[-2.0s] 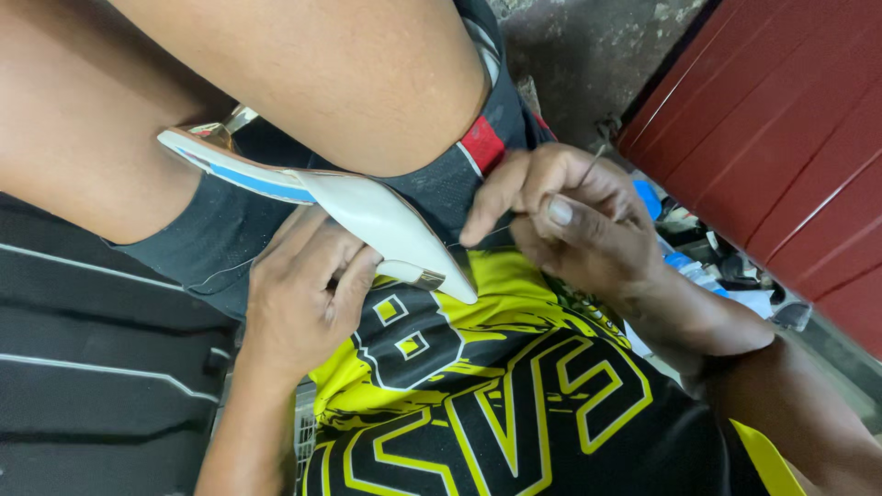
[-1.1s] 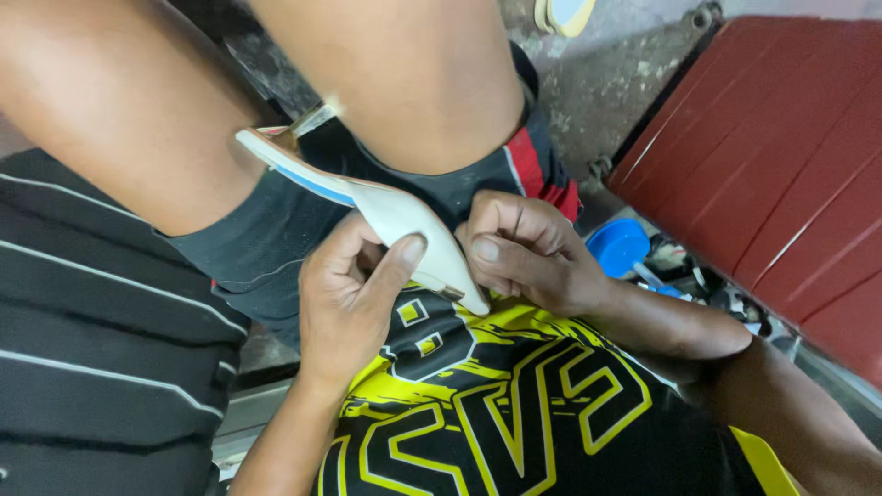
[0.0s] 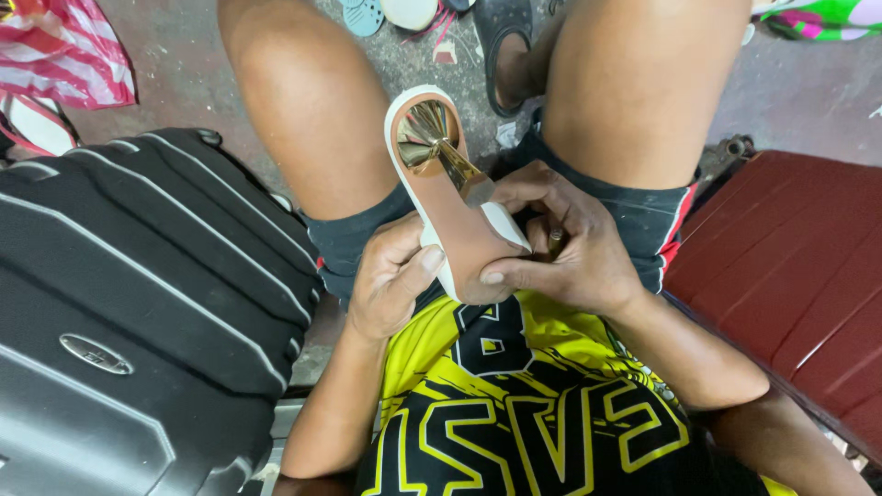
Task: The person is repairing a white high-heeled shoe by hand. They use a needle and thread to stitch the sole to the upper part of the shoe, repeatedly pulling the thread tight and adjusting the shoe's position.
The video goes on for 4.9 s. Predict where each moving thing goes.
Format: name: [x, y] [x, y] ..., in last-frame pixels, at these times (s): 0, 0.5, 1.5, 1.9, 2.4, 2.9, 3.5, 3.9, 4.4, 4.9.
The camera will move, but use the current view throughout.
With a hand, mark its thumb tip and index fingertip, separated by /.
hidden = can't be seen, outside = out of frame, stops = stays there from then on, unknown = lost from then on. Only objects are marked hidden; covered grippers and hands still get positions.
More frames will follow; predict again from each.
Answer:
white high-heeled shoe: [452, 209] [458, 215] [467, 201] [414, 190] [420, 183] [414, 187] [437, 196] [434, 207] [456, 210] [456, 211]
stitching awl needle: [554, 237] hidden hidden hidden hidden [479, 277] [501, 270] [497, 279] [527, 262] [525, 258]
thin sewing thread: hidden hidden [516, 268] [495, 239] [517, 243] [541, 201] [568, 164] [556, 177] stops
left hand: [436, 255]/[466, 235] [441, 271]/[475, 232] [466, 289]/[489, 212] [408, 271]/[421, 173] [427, 277]/[437, 176] [438, 282]/[445, 193] [469, 279]/[467, 222] [464, 291]/[466, 230] [502, 279]/[497, 250] [510, 273]/[501, 251]
right hand: [489, 276]/[495, 204] [493, 270]/[489, 200] [538, 187]/[521, 148] [757, 153]/[713, 132] [606, 262]/[615, 239] [527, 286]/[499, 266] [544, 279]/[518, 260] [542, 294]/[510, 270] [560, 268]/[533, 255] [567, 279]/[530, 254]

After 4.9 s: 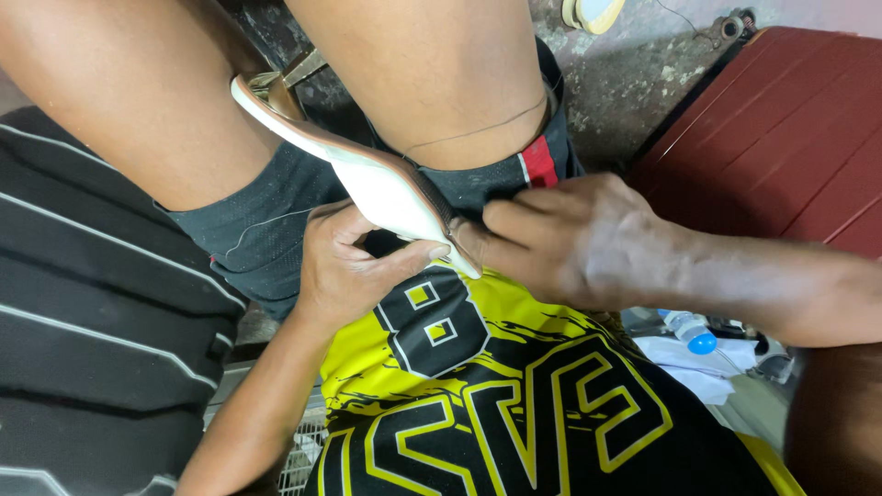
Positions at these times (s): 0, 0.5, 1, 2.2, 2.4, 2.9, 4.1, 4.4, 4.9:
white high-heeled shoe: [361, 174] [356, 181] [358, 172] [382, 168] [381, 173] [373, 180] [372, 179] [393, 166] [374, 166]
stitching awl needle: [452, 231] hidden hidden [489, 215] [488, 224] [480, 234] [540, 206] [553, 229] [518, 240]
thin sewing thread: [469, 134] [469, 134] [469, 134] [464, 135] [484, 131] [483, 135] [518, 213] [530, 224] [517, 233]
left hand: [437, 249]/[424, 222] [438, 249]/[425, 227] [433, 250]/[418, 211] [399, 207]/[410, 192] [408, 225]/[420, 210] [414, 244]/[428, 236] [434, 242]/[421, 214] [497, 274]/[468, 226] [477, 233]/[483, 201]
right hand: [505, 256]/[458, 226] [489, 262]/[456, 230] [498, 238]/[485, 227] [516, 220]/[494, 208] [517, 222]/[494, 216] [505, 260]/[498, 229] [537, 211]/[601, 197] [550, 247]/[612, 224] [490, 249]/[495, 230]

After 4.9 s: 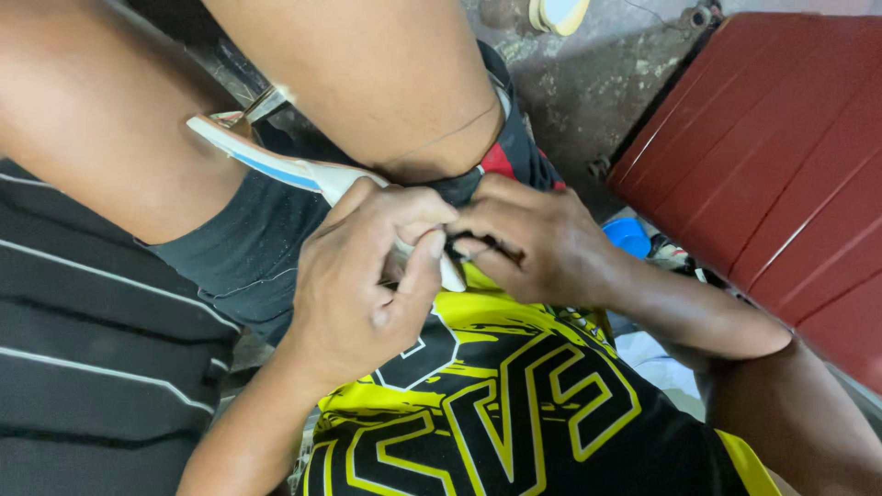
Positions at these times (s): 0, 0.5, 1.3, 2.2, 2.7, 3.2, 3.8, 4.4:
white high-heeled shoe: [328, 182] [318, 188] [319, 191] [312, 188] [307, 176] [309, 193] [294, 242] [310, 223]
stitching awl needle: [482, 242] [466, 260] hidden hidden [500, 225] [460, 239] [486, 281] [473, 268]
thin sewing thread: [452, 234] [447, 259] [486, 250] [445, 214] [442, 220] [356, 263] [283, 283] [239, 266]
left hand: [434, 238]/[433, 208] [407, 253]/[414, 212] [451, 276]/[475, 190] [459, 270]/[429, 133] [381, 252]/[383, 201] [329, 259]/[276, 312] [154, 268]/[145, 296] [383, 265]/[378, 242]
right hand: [456, 253]/[460, 235] [480, 268]/[479, 269] [520, 249]/[523, 254] [613, 116]/[607, 116] [486, 240]/[456, 188] [411, 295]/[410, 215] [439, 327]/[424, 256] [439, 318]/[423, 218]

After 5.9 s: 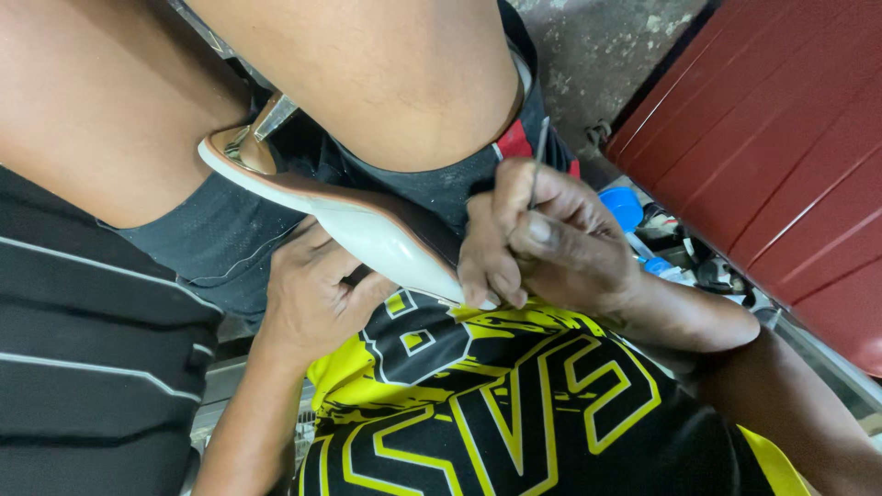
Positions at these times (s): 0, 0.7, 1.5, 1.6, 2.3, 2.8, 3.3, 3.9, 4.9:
white high-heeled shoe: [345, 220] [336, 226] [303, 278] [305, 278] [293, 254] [324, 205] [314, 198] [305, 207] [294, 205]
stitching awl needle: [535, 179] [494, 211] [452, 280] [448, 286] [392, 304] [417, 251] [425, 244] stops
thin sewing thread: [241, 265] [245, 279] [435, 295] [414, 314] [230, 274] stops
left hand: [398, 270]/[392, 244] [429, 305]/[416, 263] [355, 342]/[358, 233] [360, 345]/[360, 237] [374, 317]/[370, 253] [396, 265]/[386, 235] [407, 262]/[391, 237] [419, 263]/[395, 241] [417, 254]/[397, 234]
right hand: [538, 217]/[520, 235] [510, 205]/[485, 256] [579, 201]/[561, 185] [509, 281]/[473, 280] [457, 307]/[403, 299] [485, 264]/[426, 237] [477, 256]/[433, 233] [495, 264]/[446, 230] [468, 255]/[442, 229]

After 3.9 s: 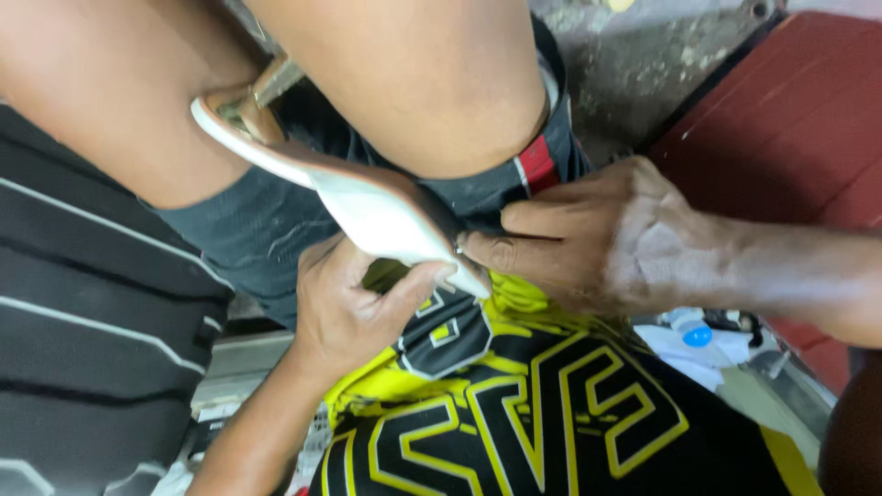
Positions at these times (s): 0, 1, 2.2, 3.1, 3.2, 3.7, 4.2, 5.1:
white high-heeled shoe: [347, 196] [344, 189] [377, 168] [359, 181] [359, 181] [356, 183] stops
stitching awl needle: [460, 242] [455, 243] [494, 219] [472, 239] [472, 239] [475, 241] [478, 248] [491, 257]
thin sewing thread: [258, 256] [258, 256] [372, 227] [361, 236] [362, 236] hidden hidden [535, 244]
left hand: [445, 267]/[423, 241] [445, 257]/[427, 235] [369, 262]/[341, 215] [405, 241]/[417, 228] [408, 242]/[420, 229] [408, 248]/[419, 227] [415, 247]/[421, 227] [502, 280]/[513, 233]
right hand: [522, 277]/[476, 237] [496, 265]/[473, 235] [518, 223]/[508, 216] [515, 253]/[489, 224] [519, 252]/[488, 225] [514, 264]/[501, 243] [490, 262]/[549, 233] [554, 256]/[625, 228]

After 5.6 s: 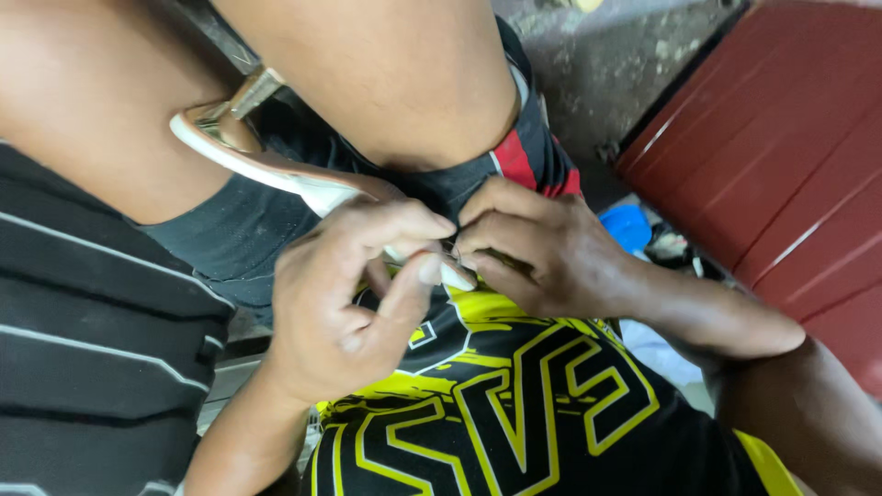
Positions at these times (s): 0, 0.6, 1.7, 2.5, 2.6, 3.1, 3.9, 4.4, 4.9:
stitching awl needle: [475, 256] [518, 255] hidden [482, 246] [486, 242] [487, 237] [463, 251] [512, 187] [483, 215]
thin sewing thread: [452, 251] [492, 264] [466, 208] [363, 258] [316, 263] [365, 259] [453, 251] [235, 240] [235, 252]
left hand: [435, 253]/[429, 221] [450, 255]/[474, 212] [493, 284]/[473, 140] [345, 264]/[296, 316] [234, 254]/[226, 319] [338, 249]/[327, 240] [354, 244]/[328, 269] [391, 259]/[388, 233] [412, 268]/[407, 235]
right hand: [470, 268]/[468, 254] [527, 278]/[528, 262] [570, 194]/[565, 167] [426, 290]/[422, 214] [432, 276]/[430, 206] [438, 285]/[431, 206] [465, 284]/[487, 251] [495, 212]/[487, 236] [507, 194]/[477, 235]

